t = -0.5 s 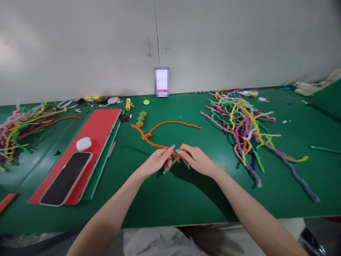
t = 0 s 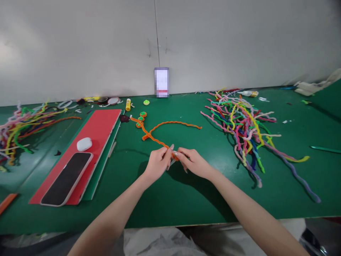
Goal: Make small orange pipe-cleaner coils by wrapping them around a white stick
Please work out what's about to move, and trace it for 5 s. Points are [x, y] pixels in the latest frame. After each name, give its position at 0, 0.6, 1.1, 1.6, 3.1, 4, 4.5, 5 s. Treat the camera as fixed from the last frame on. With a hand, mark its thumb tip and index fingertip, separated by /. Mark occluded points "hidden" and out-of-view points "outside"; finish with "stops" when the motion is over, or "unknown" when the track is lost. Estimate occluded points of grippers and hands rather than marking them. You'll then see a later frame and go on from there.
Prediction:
orange pipe cleaner: [156, 141] [154, 143] [170, 178] [176, 138] [166, 144] [162, 173] [164, 175] [165, 171]
left hand: [174, 148]/[169, 163] [176, 152]/[171, 166] [179, 159]/[177, 160] [178, 155]/[179, 152] [180, 153]/[181, 149] [168, 143]/[171, 152] [180, 154]/[187, 160] [180, 154]/[180, 160]
right hand: [176, 154]/[181, 163] [179, 146]/[182, 158] [179, 145]/[185, 158] [181, 143]/[190, 157] [184, 141]/[185, 155] [183, 146]/[181, 151] [184, 148]/[180, 149] [186, 143]/[184, 150]

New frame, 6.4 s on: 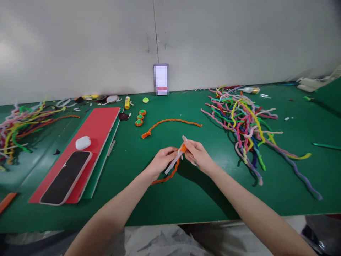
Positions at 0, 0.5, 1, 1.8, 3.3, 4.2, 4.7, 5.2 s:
orange pipe cleaner: [175, 170] [171, 172] [171, 169] [164, 160] [175, 152] [174, 144] [179, 146] [180, 143]
translucent white stick: [174, 162] [176, 169] [176, 170] [171, 168] [171, 155] [170, 143] [167, 141] [167, 138]
left hand: [180, 151]/[181, 155] [179, 157]/[180, 160] [178, 158]/[180, 160] [173, 151]/[173, 150] [170, 147]/[170, 146] [169, 145]/[167, 143] [179, 153]/[171, 150] [177, 151]/[169, 149]
right hand: [185, 139]/[183, 151] [183, 143]/[184, 157] [184, 142]/[181, 155] [179, 146]/[178, 157] [177, 158]/[169, 153] [180, 146]/[172, 143] [182, 141]/[176, 141] [184, 139]/[178, 141]

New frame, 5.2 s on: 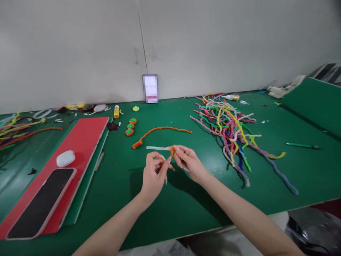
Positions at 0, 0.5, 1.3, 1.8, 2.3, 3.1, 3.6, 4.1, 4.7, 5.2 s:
orange pipe cleaner: [172, 153] [171, 155] [168, 167] [165, 165] [165, 163] [163, 161] [163, 162] [164, 156] [165, 158] [172, 151]
translucent white stick: [159, 149] [159, 151] [155, 176] [153, 174] [156, 174] [160, 168] [160, 169] [163, 162] [162, 156] [161, 145]
left hand: [169, 162]/[162, 160] [170, 160]/[170, 155] [169, 165]/[168, 165] [162, 158]/[165, 158] [160, 155]/[162, 154] [160, 153]/[162, 152] [160, 154]/[162, 152] [159, 157]/[162, 152] [162, 155]/[164, 149] [164, 158]/[158, 151]
right hand: [176, 148]/[170, 151] [176, 149]/[170, 153] [171, 165]/[163, 168] [171, 167]/[163, 169] [170, 161]/[165, 156] [168, 165]/[164, 169] [168, 166]/[164, 171] [169, 159]/[164, 164] [167, 163]/[172, 171] [174, 155]/[177, 161]

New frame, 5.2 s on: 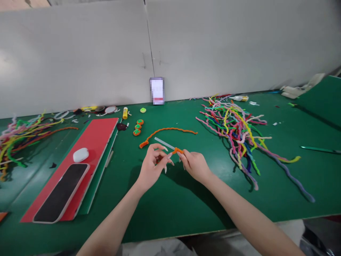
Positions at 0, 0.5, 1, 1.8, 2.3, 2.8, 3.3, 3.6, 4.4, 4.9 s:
orange pipe cleaner: [176, 151] [176, 152] [175, 155] [175, 159] [172, 154] [166, 154] [168, 175] [170, 174] [180, 181] [174, 176]
translucent white stick: [166, 144] [165, 147] [161, 151] [160, 155] [163, 152] [157, 151] [158, 169] [160, 170] [167, 179] [160, 176]
left hand: [169, 157]/[164, 150] [171, 157]/[174, 150] [172, 159]/[173, 154] [171, 161]/[169, 159] [169, 157]/[171, 154] [166, 158]/[167, 154] [169, 179]/[168, 171] [171, 180]/[170, 171] [179, 188]/[179, 179] [173, 184]/[172, 176]
right hand: [179, 154]/[182, 161] [183, 151]/[182, 169] [182, 152]/[185, 174] [179, 156]/[189, 176] [182, 147]/[181, 170] [173, 159]/[174, 157] [175, 175]/[172, 178] [178, 173]/[179, 181] [186, 175]/[187, 185] [187, 176]/[182, 175]

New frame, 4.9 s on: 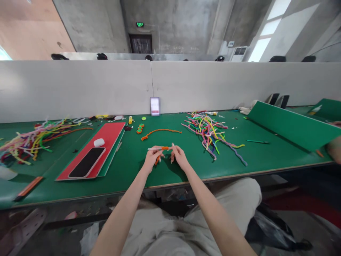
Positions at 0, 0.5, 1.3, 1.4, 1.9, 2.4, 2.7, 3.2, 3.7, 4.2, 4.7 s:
translucent white stick: [156, 149] [158, 148] [160, 153] [160, 153] [158, 150] [160, 149] [161, 150] [162, 154] [160, 153] [160, 149] [160, 150]
left hand: [164, 151]/[163, 150] [166, 152]/[164, 150] [166, 155]/[166, 152] stops
right hand: [172, 146]/[169, 150] [171, 147]/[172, 155] [174, 147]/[174, 156] [174, 147]/[174, 156] [170, 150]/[170, 153] [172, 148]/[173, 157] [173, 147]/[174, 158] [172, 148]/[175, 159] [170, 150]/[169, 152] [172, 149]/[172, 158] [173, 149]/[175, 160]

